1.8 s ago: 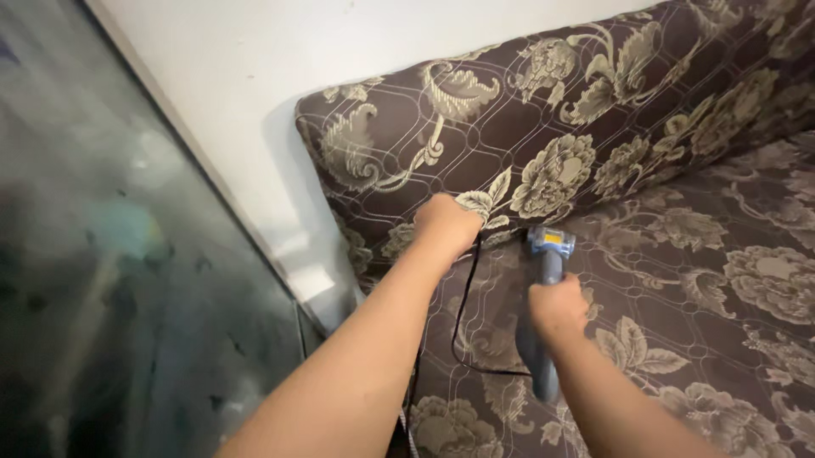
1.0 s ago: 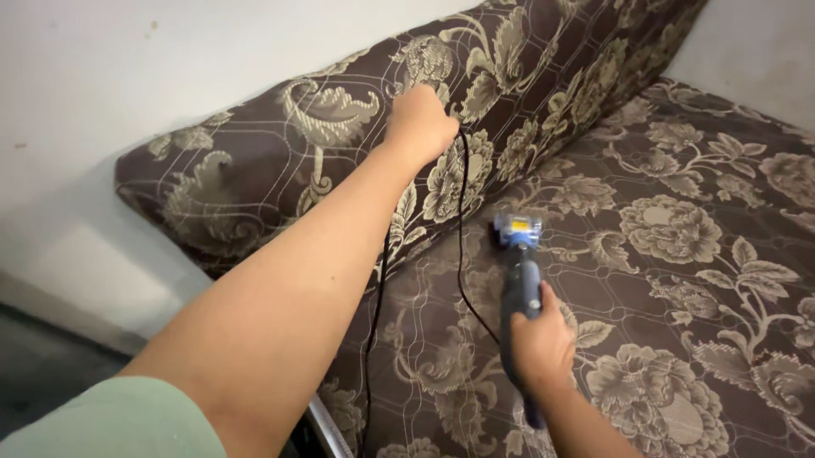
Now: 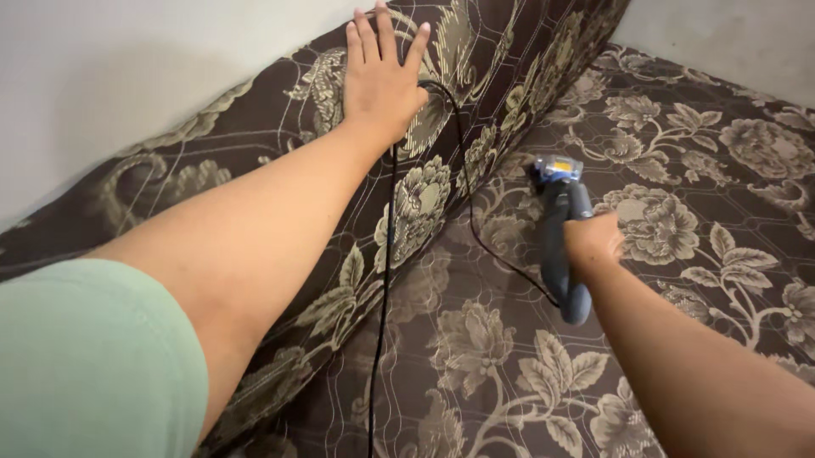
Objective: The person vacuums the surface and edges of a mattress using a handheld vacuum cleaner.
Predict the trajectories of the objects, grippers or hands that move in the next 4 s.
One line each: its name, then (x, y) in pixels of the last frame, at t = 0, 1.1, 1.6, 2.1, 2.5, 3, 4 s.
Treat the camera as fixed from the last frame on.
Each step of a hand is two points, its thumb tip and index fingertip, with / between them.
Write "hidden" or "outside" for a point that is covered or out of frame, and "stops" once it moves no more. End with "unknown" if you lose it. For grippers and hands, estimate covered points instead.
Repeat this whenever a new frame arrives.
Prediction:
gray and blue handheld vacuum cleaner: (562, 229) (583, 177) (601, 251) (649, 386) (667, 412) (672, 342) (686, 240)
black power cord: (456, 117) (442, 88) (476, 106) (575, 247) (603, 273) (612, 303) (637, 288)
left hand: (422, 89)/(424, 22) (427, 93)/(419, 26) (452, 92)/(436, 27) (547, 223)/(524, 168) (577, 255)/(550, 202) (599, 290)/(560, 288) (621, 309)/(589, 326)
right hand: (571, 227)/(599, 220) (588, 173)/(595, 180) (606, 259)/(615, 267) (655, 421)/(671, 414) (669, 448)/(683, 443) (678, 354)/(680, 368) (693, 246)/(696, 256)

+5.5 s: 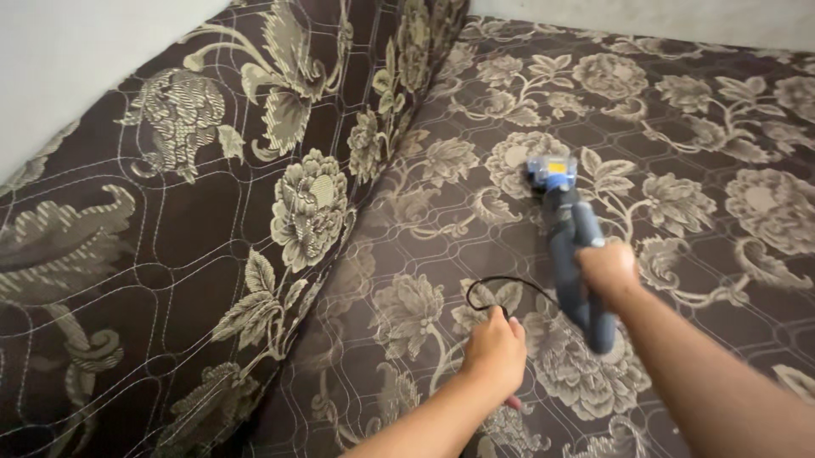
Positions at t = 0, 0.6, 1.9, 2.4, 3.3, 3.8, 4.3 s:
gray and blue handheld vacuum cleaner: (573, 244) (579, 204) (589, 330) (589, 363) (622, 343) (621, 308) (670, 344)
black power cord: (481, 284) (482, 286) (562, 429) (510, 410) (576, 384) (614, 370) outside
left hand: (515, 319)/(506, 327) (510, 329)/(502, 329) (559, 368)/(537, 348) (582, 379)/(581, 416) (635, 385)/(637, 418) (620, 368)/(622, 388) (696, 437)/(684, 444)
right hand: (577, 255)/(582, 263) (583, 199)/(589, 196) (598, 384)/(619, 374) (610, 396)/(609, 411) (658, 327)/(636, 366) (638, 272)/(624, 319) (679, 347)/(686, 364)

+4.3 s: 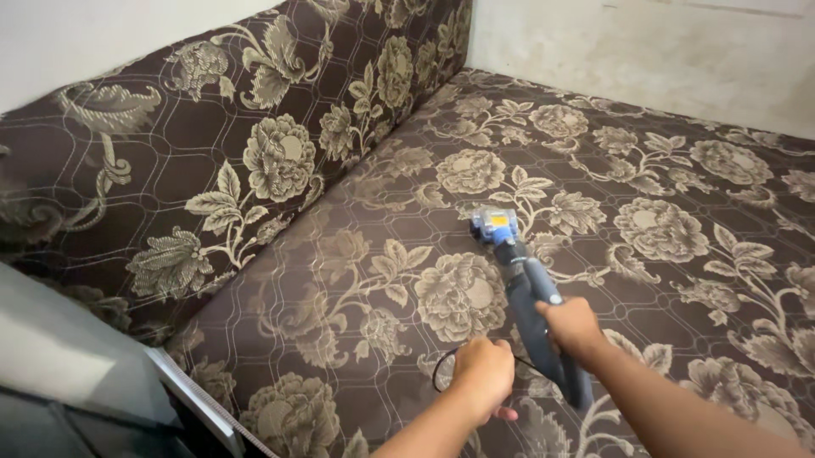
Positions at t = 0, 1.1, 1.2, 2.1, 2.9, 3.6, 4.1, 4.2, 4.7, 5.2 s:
gray and blue handheld vacuum cleaner: (532, 303) (534, 433) (539, 434) (557, 409) (562, 387) (573, 453) outside outside outside (596, 427)
black power cord: (439, 369) hidden hidden outside outside outside outside outside outside outside
left hand: (503, 340)/(504, 355) (510, 427)/(511, 444) (510, 426)/(509, 445) (549, 405)/(550, 420) (561, 433)/(560, 437) outside outside outside outside outside
right hand: (537, 304)/(544, 321) outside outside (569, 445)/(582, 442) (568, 391)/(586, 419) outside outside outside outside (604, 429)/(628, 450)

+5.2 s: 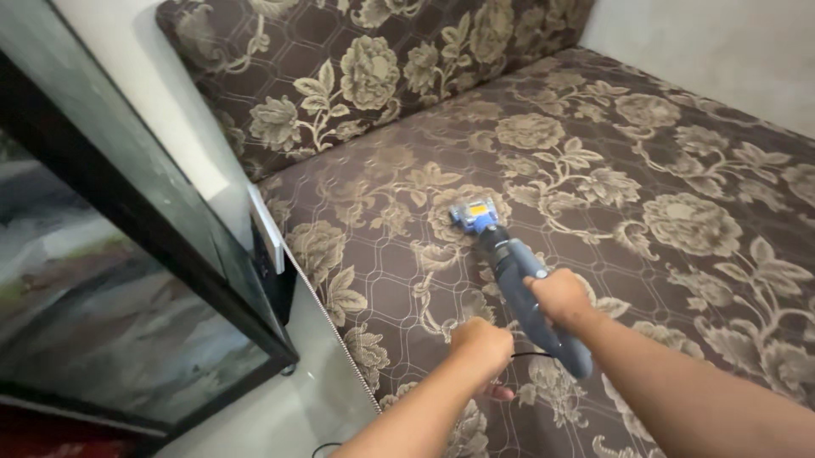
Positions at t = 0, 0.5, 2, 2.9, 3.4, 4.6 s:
gray and blue handheld vacuum cleaner: (522, 280) (523, 286) outside (632, 328) (640, 333) outside
black power cord: (528, 355) (524, 359) outside outside outside outside
left hand: (506, 338)/(507, 344) (503, 344)/(498, 338) outside (597, 442)/(602, 455) (601, 423)/(604, 428) outside
right hand: (526, 280)/(541, 305) (532, 294)/(543, 312) outside (637, 317)/(643, 339) (645, 325)/(654, 350) outside

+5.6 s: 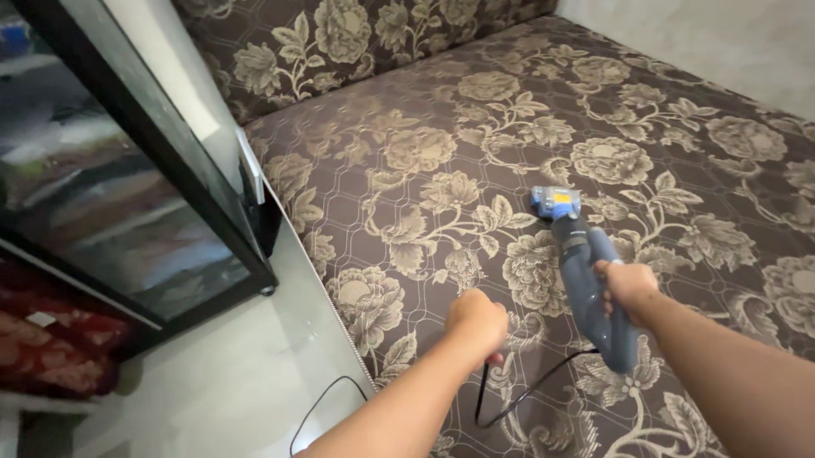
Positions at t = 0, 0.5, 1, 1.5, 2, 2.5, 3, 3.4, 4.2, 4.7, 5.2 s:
gray and blue handheld vacuum cleaner: (588, 274) (594, 290) (655, 440) outside (687, 411) (685, 329) (701, 284) (709, 324) outside outside outside
black power cord: (483, 388) (505, 420) outside outside outside (638, 393) (640, 358) (640, 391) outside outside outside
left hand: (496, 305)/(490, 319) (512, 353)/(513, 361) outside outside (628, 425)/(613, 433) (639, 327)/(630, 335) (625, 312)/(619, 321) (636, 336)/(619, 351) outside outside outside
right hand: (596, 268)/(599, 281) (603, 290)/(608, 305) outside outside (692, 404)/(698, 434) (689, 323)/(692, 348) (708, 274)/(713, 291) (718, 322)/(722, 344) outside outside outside

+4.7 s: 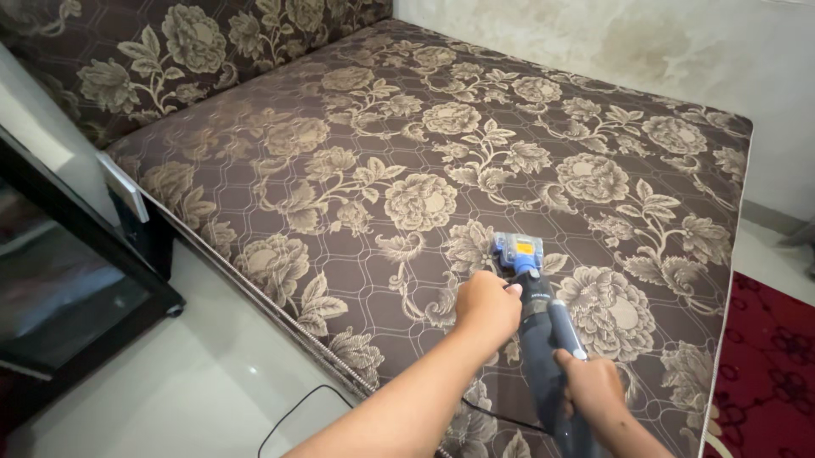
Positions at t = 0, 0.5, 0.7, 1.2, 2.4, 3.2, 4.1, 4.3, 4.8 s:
gray and blue handheld vacuum cleaner: (548, 338) (558, 264) (561, 243) (570, 200) (591, 336) (588, 385) (595, 314) (587, 333) (540, 379)
black power cord: (484, 410) (483, 325) (498, 299) (513, 250) (501, 384) (497, 421) (516, 383) (503, 408) outside
left hand: (517, 287)/(509, 296) (519, 239)/(510, 247) (518, 225)/(509, 237) (502, 216)/(498, 225) (535, 302)/(531, 304) (533, 335)/(528, 338) (513, 305)/(510, 307) (510, 317)/(504, 322) (430, 354)/(424, 355)
right hand: (557, 352)/(565, 381) (563, 266)/(569, 283) (565, 244)/(570, 259) (572, 190)/(581, 198) (602, 350)/(609, 373) (600, 404)/(609, 433) (604, 323)/(606, 325) (593, 349)/(600, 355) (538, 351)/(548, 353)

